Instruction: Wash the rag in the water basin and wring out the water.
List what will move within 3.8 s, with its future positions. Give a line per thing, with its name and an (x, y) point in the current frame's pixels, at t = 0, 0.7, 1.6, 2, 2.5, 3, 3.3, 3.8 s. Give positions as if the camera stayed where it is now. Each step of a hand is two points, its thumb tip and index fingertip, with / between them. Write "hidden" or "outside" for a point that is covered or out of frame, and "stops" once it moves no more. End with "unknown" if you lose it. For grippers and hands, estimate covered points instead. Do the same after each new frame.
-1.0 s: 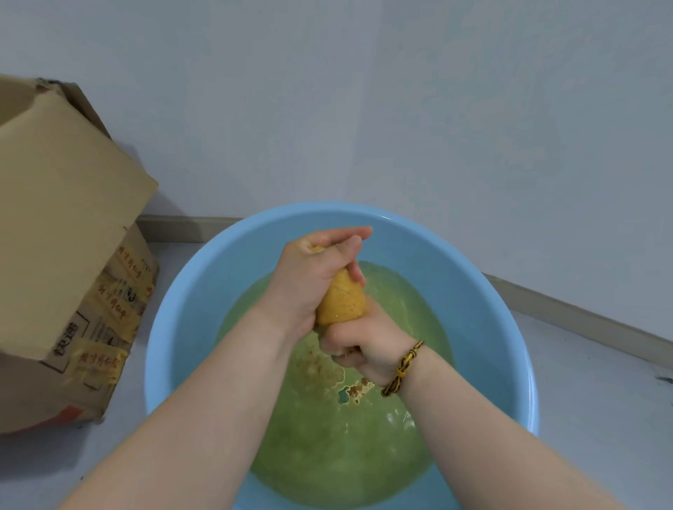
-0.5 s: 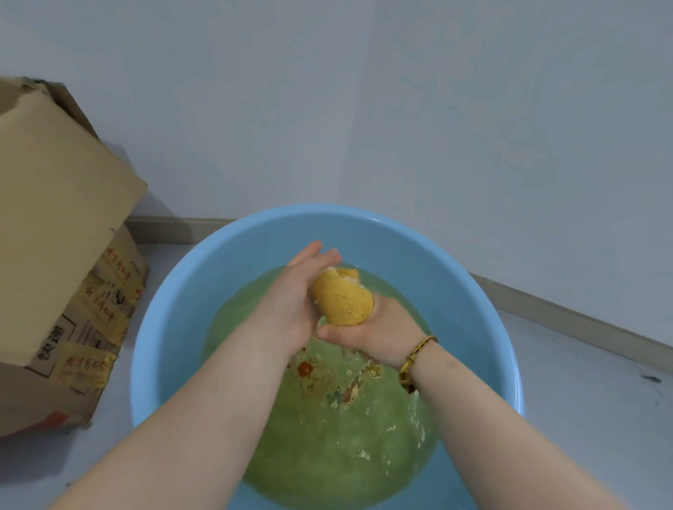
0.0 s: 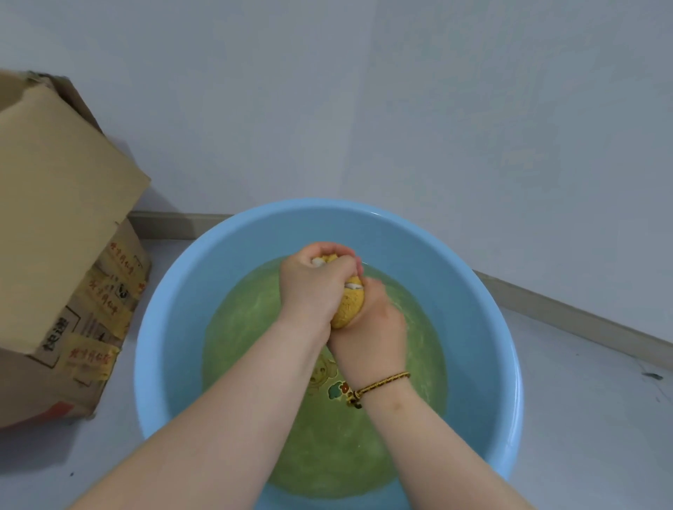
yellow rag with white trim: (345, 291) (343, 290) (394, 266) (405, 255) (415, 285) (420, 277) (469, 280) (508, 368)
left hand: (355, 269)/(356, 256) (355, 258)/(359, 232) (389, 252)/(382, 230) (430, 287)/(411, 233) (419, 275)/(416, 270) (395, 269)/(398, 259) (425, 256)/(439, 243) (481, 339)/(461, 324)
right hand: (322, 302)/(337, 273) (313, 314)/(330, 289) (421, 237)/(387, 243) (417, 236)/(409, 256) (421, 262)/(413, 263) (473, 248)/(465, 250) (587, 240)/(524, 270) (538, 363)/(537, 353)

